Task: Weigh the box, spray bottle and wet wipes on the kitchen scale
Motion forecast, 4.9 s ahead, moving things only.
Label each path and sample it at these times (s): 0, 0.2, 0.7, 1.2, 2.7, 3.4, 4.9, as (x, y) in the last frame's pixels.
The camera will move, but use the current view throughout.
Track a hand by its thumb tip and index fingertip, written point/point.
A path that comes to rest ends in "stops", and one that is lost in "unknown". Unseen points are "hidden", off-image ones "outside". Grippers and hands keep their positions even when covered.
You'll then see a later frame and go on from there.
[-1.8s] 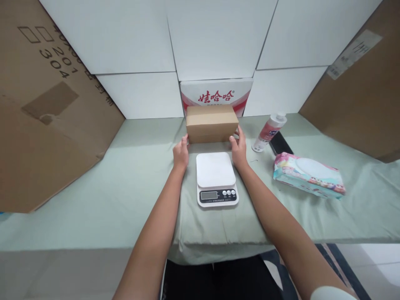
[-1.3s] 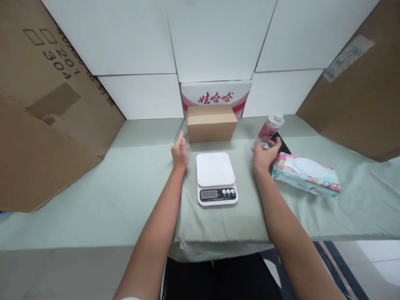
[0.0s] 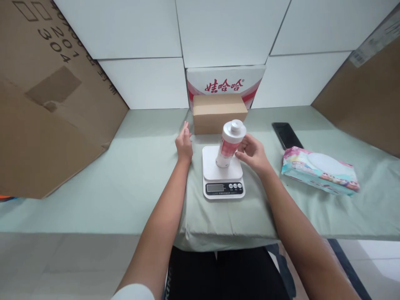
white bottle with pink label: (229, 145) (229, 145) (266, 125) (268, 121) stops
colorful pack of wet wipes: (320, 171) (320, 171) (320, 171) (320, 171) (225, 155) (226, 155) (319, 170)
left hand: (186, 127)/(189, 121) (185, 127)/(189, 121) (185, 127)/(189, 121) (183, 127)/(182, 119) (215, 171)/(207, 140) (212, 174)/(203, 136) (325, 271)/(326, 271)
right hand: (234, 153)/(233, 137) (223, 160)/(225, 150) (256, 133)/(261, 125) (272, 136)/(294, 122) (235, 168)/(241, 138) (250, 162)/(244, 137) (327, 151)/(340, 135)

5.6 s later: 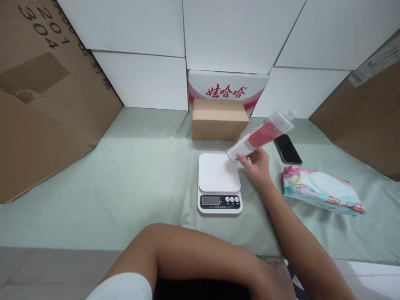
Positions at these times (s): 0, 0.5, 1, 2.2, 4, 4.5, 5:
white bottle with pink label: (261, 136) (225, 154) (234, 147) (275, 133) stops
right hand: (237, 153)/(243, 151) (220, 171)/(224, 162) (223, 162)/(229, 158) (235, 132)/(242, 120) (248, 133)/(259, 113) (239, 137)/(242, 126) (263, 144)/(284, 133)

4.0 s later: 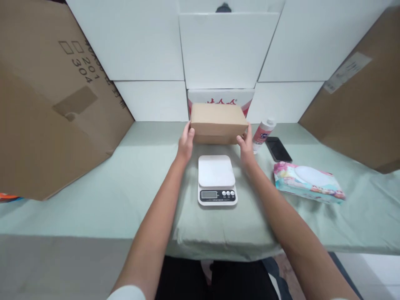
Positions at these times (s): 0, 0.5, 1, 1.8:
white bottle with pink label: (262, 135) (262, 135) (262, 135) (231, 146)
left hand: (193, 129)/(194, 121) (192, 135)/(194, 133) (199, 140)/(193, 149) (202, 141)/(194, 149)
right hand: (237, 136)/(246, 120) (233, 141)/(235, 132) (253, 146)/(271, 136) (219, 165)/(224, 154)

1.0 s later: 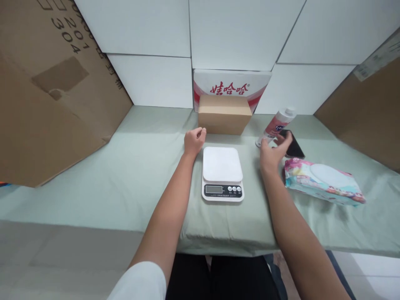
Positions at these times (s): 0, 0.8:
white bottle with pink label: (276, 127) (243, 137)
right hand: (265, 139)/(286, 128) (227, 158)/(233, 146)

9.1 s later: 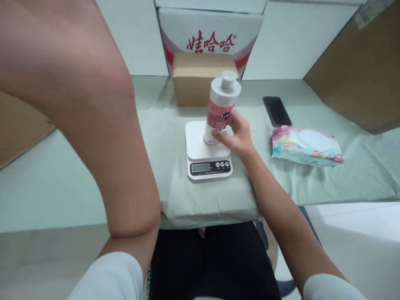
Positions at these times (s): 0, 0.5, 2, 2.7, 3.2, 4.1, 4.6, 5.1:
white bottle with pink label: (221, 109) (264, 95) (267, 95) stops
colorful pack of wet wipes: (307, 146) (307, 146) (304, 142) (208, 130) stops
right hand: (212, 132)/(215, 112) (249, 108)/(262, 96) unknown

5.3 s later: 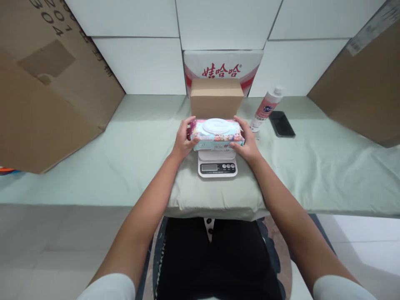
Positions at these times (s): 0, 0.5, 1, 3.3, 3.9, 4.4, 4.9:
small brown cardboard box: (216, 98) (216, 98) (216, 98) (217, 99) (222, 125) stops
colorful pack of wet wipes: (216, 134) (216, 133) (217, 133) (291, 148) stops
left hand: (198, 140)/(196, 118) (201, 147)/(198, 117) (201, 145)/(198, 117) (189, 111)/(193, 104) (176, 157)/(185, 139) (165, 153)/(178, 139) (168, 152)/(183, 143)
right hand: (229, 146)/(231, 118) (227, 145)/(232, 118) (227, 144)/(232, 118) (228, 115)/(240, 102) (246, 154)/(259, 133) (243, 155)/(254, 136) (245, 156)/(257, 134)

